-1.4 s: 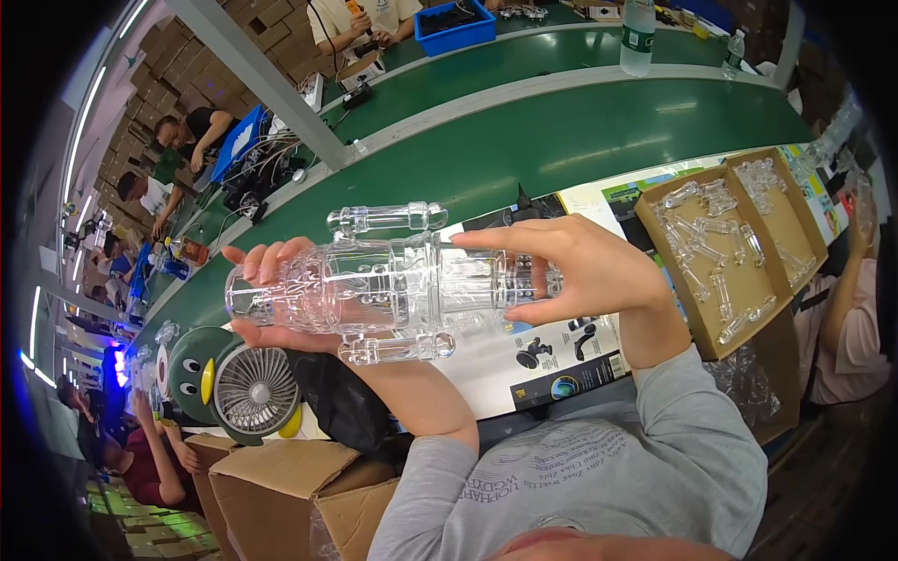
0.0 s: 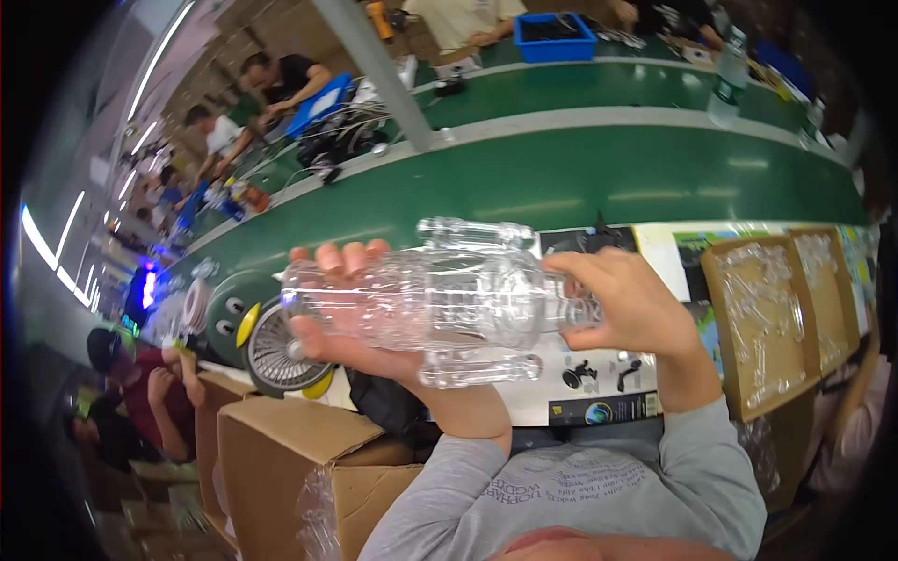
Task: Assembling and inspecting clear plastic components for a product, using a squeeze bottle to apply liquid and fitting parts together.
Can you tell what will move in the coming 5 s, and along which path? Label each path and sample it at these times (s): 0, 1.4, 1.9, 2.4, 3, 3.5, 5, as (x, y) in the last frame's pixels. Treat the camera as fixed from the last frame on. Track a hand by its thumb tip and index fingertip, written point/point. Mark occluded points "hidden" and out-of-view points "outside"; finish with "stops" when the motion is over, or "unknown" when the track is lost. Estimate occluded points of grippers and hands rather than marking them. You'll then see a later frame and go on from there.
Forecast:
clear plastic rocket-shaped assembly: (442, 299) (487, 334) (484, 340) (482, 345) (487, 342) (474, 335) (494, 314)
left hand: (286, 344)/(293, 250) (407, 463)/(337, 347) (404, 475)/(333, 359) (407, 479)/(330, 365) (407, 471)/(333, 358) (381, 454)/(333, 345) (401, 447)/(354, 323)
right hand: (575, 328)/(550, 264) (550, 344)/(551, 295) (556, 345)/(557, 294) (550, 354)/(569, 302) (563, 339)/(557, 291) (547, 341)/(562, 300) (571, 323)/(559, 273)

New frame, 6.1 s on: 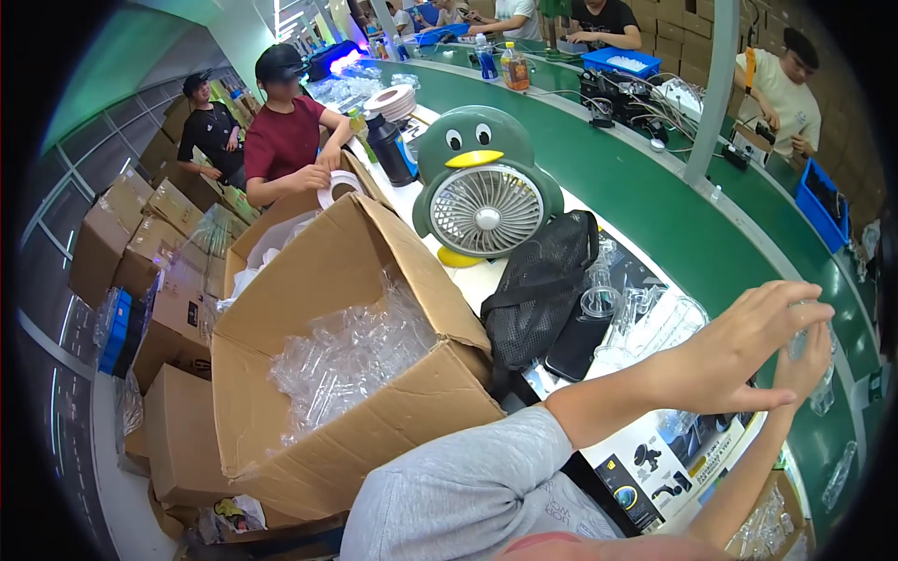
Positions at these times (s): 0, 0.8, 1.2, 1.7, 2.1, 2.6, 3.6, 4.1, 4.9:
clear plastic rocket-shaped assembly: (814, 362) (801, 386) (782, 380) stops
bunch of clear plastic bags: hidden hidden hidden hidden hidden hidden (369, 325) (345, 278) (413, 307)
right hand: (790, 345)/(818, 309) (789, 366)/(799, 322) (771, 367)/(784, 346) (776, 398)/(788, 388) (770, 401)/(781, 389) (763, 402)/(774, 388) (755, 399)/(766, 385) (752, 394)/(764, 381) (760, 409)/(771, 395)

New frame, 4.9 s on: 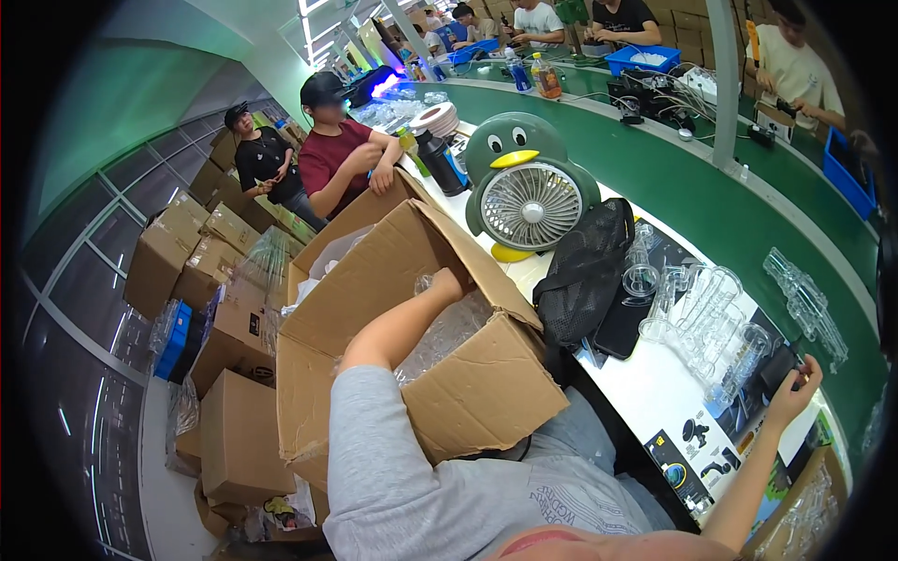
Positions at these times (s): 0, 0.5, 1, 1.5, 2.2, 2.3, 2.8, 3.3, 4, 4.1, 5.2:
bunch of clear plastic bags: (452, 311) (423, 300) (431, 314) (441, 327) (396, 273) (391, 263) (418, 323) (427, 339) hidden hidden hidden
left hand: (476, 278)/(475, 268) (429, 279)/(427, 282) (440, 297)/(436, 284) (463, 313)/(465, 303) (381, 219)/(388, 228) (376, 206)/(377, 220) (423, 318)/(441, 320) (463, 335)/(460, 333) (463, 355)/(465, 346) (461, 357)/(465, 347) (440, 352)/(434, 344)
right hand: (798, 373)/(807, 357) (793, 364)/(801, 347) (790, 359)/(799, 343) (792, 362)/(801, 347) (790, 362)/(799, 346) (792, 364)/(801, 347) (791, 362)/(800, 346) stops

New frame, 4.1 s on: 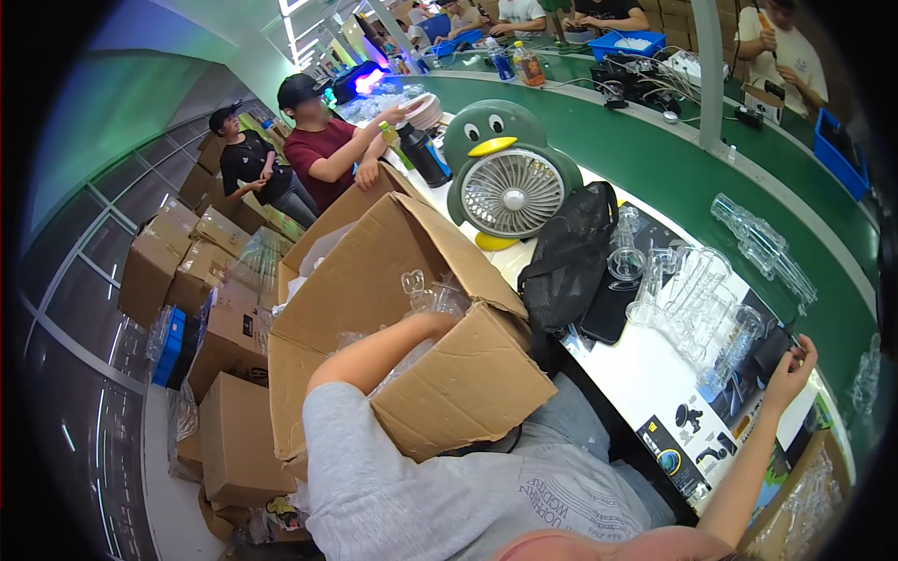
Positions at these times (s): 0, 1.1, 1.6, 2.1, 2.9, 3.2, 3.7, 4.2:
bunch of clear plastic bags: hidden hidden (412, 305) (410, 304) (361, 269) (352, 264) (564, 416) (675, 441)
left hand: (465, 345)/(469, 335) (445, 340)/(439, 332) (400, 303)/(407, 277) (399, 286)/(393, 287) (327, 227)/(323, 250) (312, 213)/(315, 238) (659, 418)/(615, 411) (624, 456)/(609, 436)
right hand: (792, 353)/(801, 336) (788, 349)/(798, 331) (792, 352)/(801, 335) (793, 351)/(802, 334) (793, 352)/(802, 335) (797, 349)/(807, 333) (558, 435)/(669, 291) (693, 409)/(699, 383)

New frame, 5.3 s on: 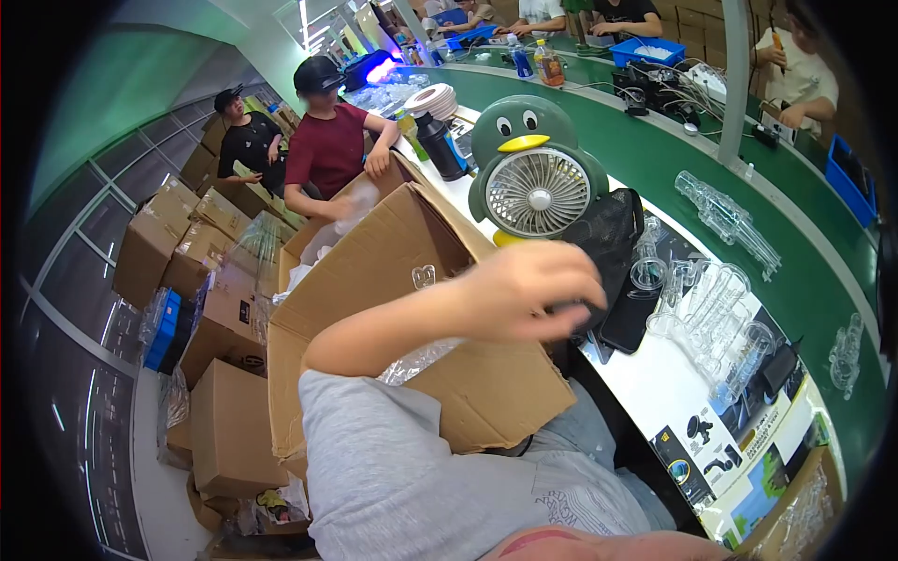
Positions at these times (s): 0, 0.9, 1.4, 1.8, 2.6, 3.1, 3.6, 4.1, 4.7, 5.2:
clear flared plastic tube: hidden hidden (449, 297) (406, 238) (792, 468) (846, 389) (814, 249) (790, 217) (798, 229) (811, 264)
black squeeze bottle: (776, 369) (776, 369) (776, 369) (776, 369) (776, 369) (776, 369) (776, 369) (784, 366) (871, 371) (872, 377)
left hand: (580, 310)/(590, 302) (460, 312)/(465, 296) (455, 309)/(446, 300) (416, 233)/(415, 201) (832, 441)/(831, 433) (832, 413)/(852, 371) (829, 242)/(813, 193) (808, 227)/(789, 171) (804, 272)/(802, 198) (822, 301)/(818, 242)
right hand: (709, 494)/(718, 465) (681, 547)/(694, 518) outside/(679, 535) outside/(657, 557) (787, 448)/(841, 438) (826, 395)/(847, 384) (787, 380)/(785, 350) (784, 376)/(780, 355) unknown

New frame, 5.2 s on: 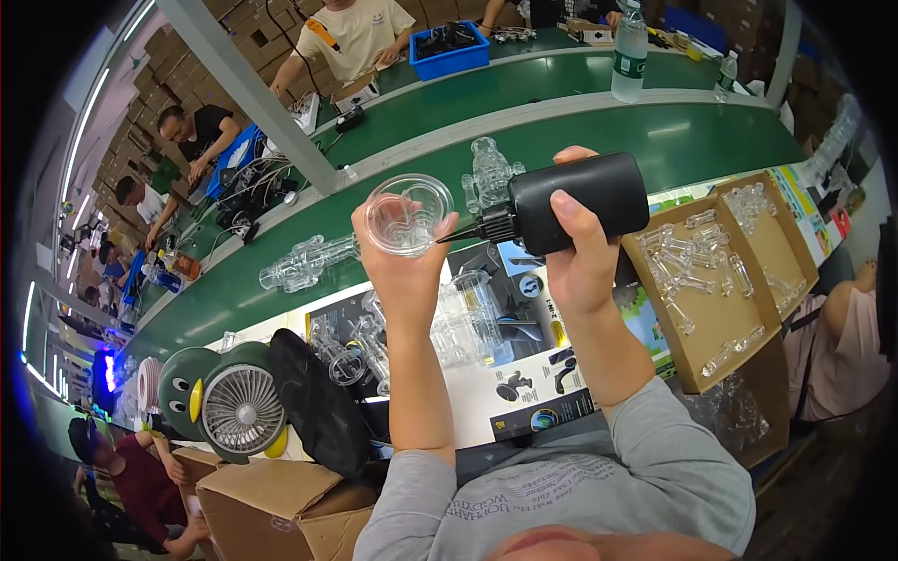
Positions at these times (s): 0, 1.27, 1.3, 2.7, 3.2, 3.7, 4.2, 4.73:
clear flared plastic tube: (410, 219) (417, 229) (416, 230) (400, 257) (400, 256) (403, 252) (401, 246) (403, 243)
black squeeze bottle: (570, 205) (592, 225) (591, 225) (591, 211) (591, 209) (598, 221) (601, 227) (605, 218)
left hand: (456, 220)/(396, 195) (462, 251)/(413, 195) (463, 253)/(413, 195) (451, 269)/(368, 214) (442, 286)/(377, 210) (447, 260)/(382, 209) (434, 254)/(386, 208) (423, 266)/(379, 218)
right hand: (559, 199)/(571, 154) (580, 237)/(592, 173) (584, 235)/(597, 173) (590, 217)/(593, 158) (592, 213)/(590, 156) (594, 229)/(600, 165) (592, 234)/(603, 171) (599, 221)/(612, 162)

